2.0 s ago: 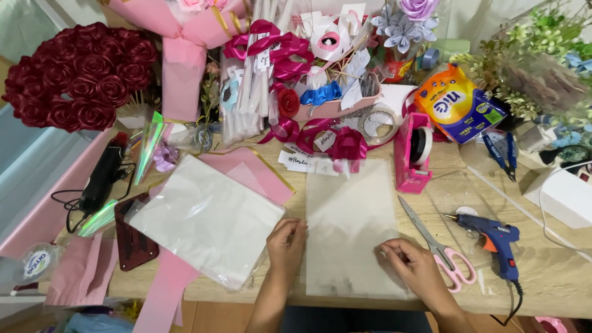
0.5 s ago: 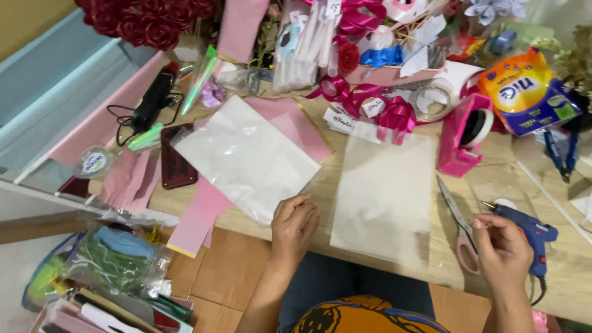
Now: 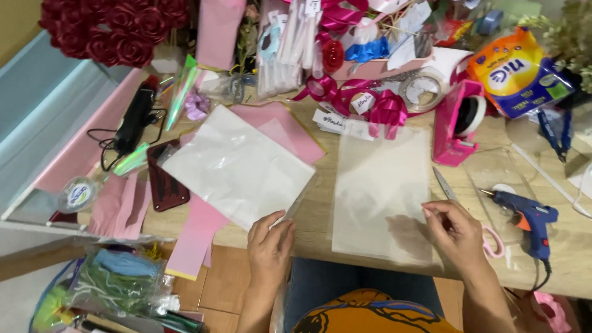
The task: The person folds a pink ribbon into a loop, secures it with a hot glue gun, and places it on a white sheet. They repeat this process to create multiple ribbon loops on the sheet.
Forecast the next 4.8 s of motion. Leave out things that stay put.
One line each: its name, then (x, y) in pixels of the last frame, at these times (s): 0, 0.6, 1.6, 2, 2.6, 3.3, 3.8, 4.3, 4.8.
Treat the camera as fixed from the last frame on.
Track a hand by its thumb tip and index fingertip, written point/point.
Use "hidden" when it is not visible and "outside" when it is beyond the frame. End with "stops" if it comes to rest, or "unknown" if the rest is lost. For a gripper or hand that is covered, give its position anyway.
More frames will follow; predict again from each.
magenta satin ribbon strip: hidden hidden hidden outside (456, 175) (432, 266) (433, 275) (415, 233) (379, 192)
left hand: (291, 226)/(291, 221) (370, 99)/(368, 98) (441, 66)/(441, 69) outside (431, 215)/(432, 201) (398, 176)/(408, 172) (397, 171)/(421, 167) (405, 180)/(428, 173) (352, 158)/(377, 157)
right hand: (427, 213)/(425, 208) (451, 220)/(451, 219) (513, 229)/(509, 230) (497, 229)/(494, 227) (404, 217)/(405, 208) (492, 319)/(483, 315) (448, 231)/(444, 227) (402, 197)/(408, 187) (396, 223)/(393, 224)

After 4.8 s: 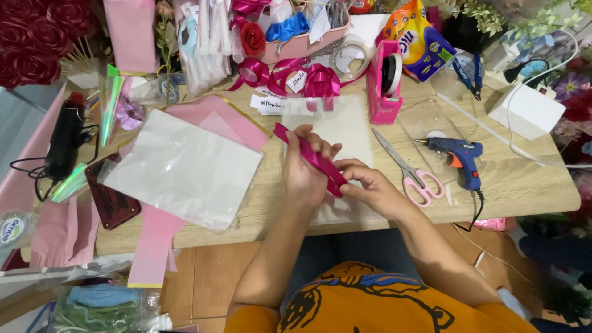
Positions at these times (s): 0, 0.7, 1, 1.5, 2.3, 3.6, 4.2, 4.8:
magenta satin ribbon strip: (317, 162) (303, 165) (305, 163) (349, 199) (351, 192) (330, 180) (351, 180) (355, 184)
pink-handled scissors: (407, 169) (407, 169) (407, 169) (407, 169) (405, 172) (391, 196) (390, 188) (391, 196)
left hand: (285, 134)/(308, 129) (249, 150)/(270, 135) (256, 152)/(271, 131) (376, 225)/(357, 163) (356, 175)/(372, 178) (336, 162)/(342, 177) (356, 176)/(362, 181) (359, 176)/(355, 192)
right hand: (339, 188)/(338, 189) (348, 181)/(347, 164) (349, 174)/(352, 166) (362, 193)/(364, 200) (416, 198)/(428, 189) (447, 223)/(382, 229) (443, 220)/(389, 226) (442, 227)/(394, 234)

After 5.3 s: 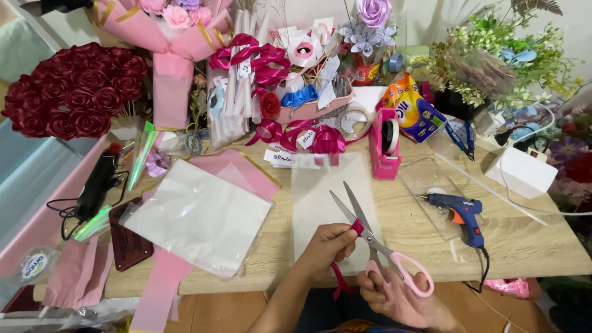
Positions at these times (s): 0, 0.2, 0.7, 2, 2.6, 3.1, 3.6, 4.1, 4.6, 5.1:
magenta satin ribbon strip: (350, 237) (345, 239) (315, 246) (380, 238) (360, 227) (360, 214) (343, 207) (340, 203) (346, 206) (346, 211)
magenta satin ribbon strip: hidden hidden hidden (292, 194) (274, 188) stops
pink-handled scissors: (374, 242) (386, 228) (402, 217) (388, 198) stops
left hand: (356, 231)/(351, 247) (350, 231)/(359, 239) (313, 220)/(331, 222) (278, 160)/(253, 148) (358, 228)/(352, 212) (350, 234)/(362, 226) (341, 226)/(344, 201) (338, 218)/(333, 196) (342, 208)/(341, 196) (342, 215)/(340, 204)
right hand: (423, 273)/(383, 282) (426, 267)/(385, 260) (400, 246)/(421, 238) (394, 218)/(391, 216) (367, 207)/(364, 204) (375, 197)/(374, 195) (368, 202)/(366, 204) (358, 208)/(360, 199) (357, 214)/(354, 210) (353, 215)/(350, 213)

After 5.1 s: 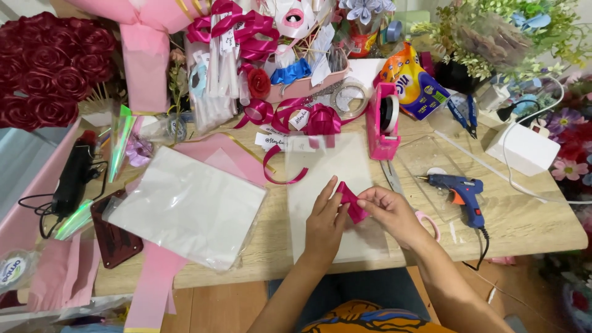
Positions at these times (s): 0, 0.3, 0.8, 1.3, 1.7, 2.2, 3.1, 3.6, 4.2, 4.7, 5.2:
magenta satin ribbon strip: (350, 199) (341, 200) (335, 200) (331, 201) stops
blue hot glue gun: (463, 188) (463, 188) (463, 188) (463, 188) (463, 188) (464, 192) (410, 198) (380, 197) (367, 203) (379, 191) (378, 202)
left hand: (346, 204)/(343, 193) (336, 210)/(329, 194) (332, 210)/(330, 191) (331, 217)/(333, 208) (332, 215)/(336, 202) stops
right hand: (357, 203)/(353, 201) (357, 202)/(355, 200) (346, 204)/(345, 196) (341, 209)/(340, 200) (389, 195)/(394, 184) (464, 209)/(482, 203) (406, 213)/(403, 204) (380, 218)/(381, 203) (376, 220)/(377, 201) (385, 208)/(392, 197) (381, 218)/(383, 206)

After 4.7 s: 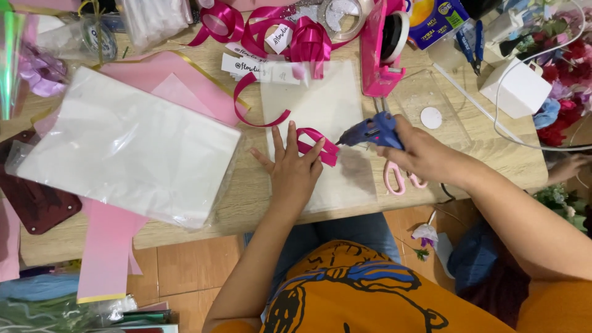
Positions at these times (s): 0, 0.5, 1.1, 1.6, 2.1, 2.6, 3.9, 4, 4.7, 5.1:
magenta satin ribbon strip: (317, 145) (317, 145) (316, 145) (317, 146) (318, 146) (316, 146) (358, 126) (363, 128) (370, 127) (370, 143)
blue hot glue gun: (376, 132) (375, 145) (365, 151) (362, 162) (472, 121) (454, 126) (460, 123) stops
left hand: (317, 160)/(322, 143) (317, 160)/(324, 142) (318, 161)/(324, 142) (318, 161)/(324, 142) (320, 159)/(327, 142) (316, 160)/(323, 142) (293, 146)/(301, 141) (263, 139)/(280, 133) (328, 189)/(324, 165) (332, 131)/(336, 116)
right hand: (381, 152)/(388, 140) (375, 163)/(377, 150) (373, 167)/(372, 146) (372, 179)/(371, 160) (469, 134)/(473, 135) (448, 143)/(460, 142) (357, 111)/(351, 105) (361, 111)/(353, 106) (366, 110)/(360, 106) (364, 127)/(355, 127)

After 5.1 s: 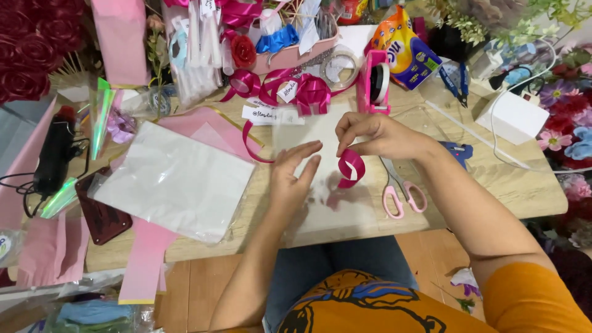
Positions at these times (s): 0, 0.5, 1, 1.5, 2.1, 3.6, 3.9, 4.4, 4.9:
magenta satin ribbon strip: (352, 166) (362, 176) (351, 163) (337, 121) (315, 100) (310, 109) stops
left hand: (320, 158)/(322, 146) (344, 178)/(338, 164) (334, 163)/(332, 143) (318, 131)/(318, 118) (301, 102)/(303, 96) (302, 121)/(302, 101) stops
right hand: (346, 153)/(338, 153) (349, 168)/(342, 170) (362, 178)/(357, 173) (350, 133)/(347, 127) (328, 108)/(325, 96) (318, 118)/(315, 103) stops

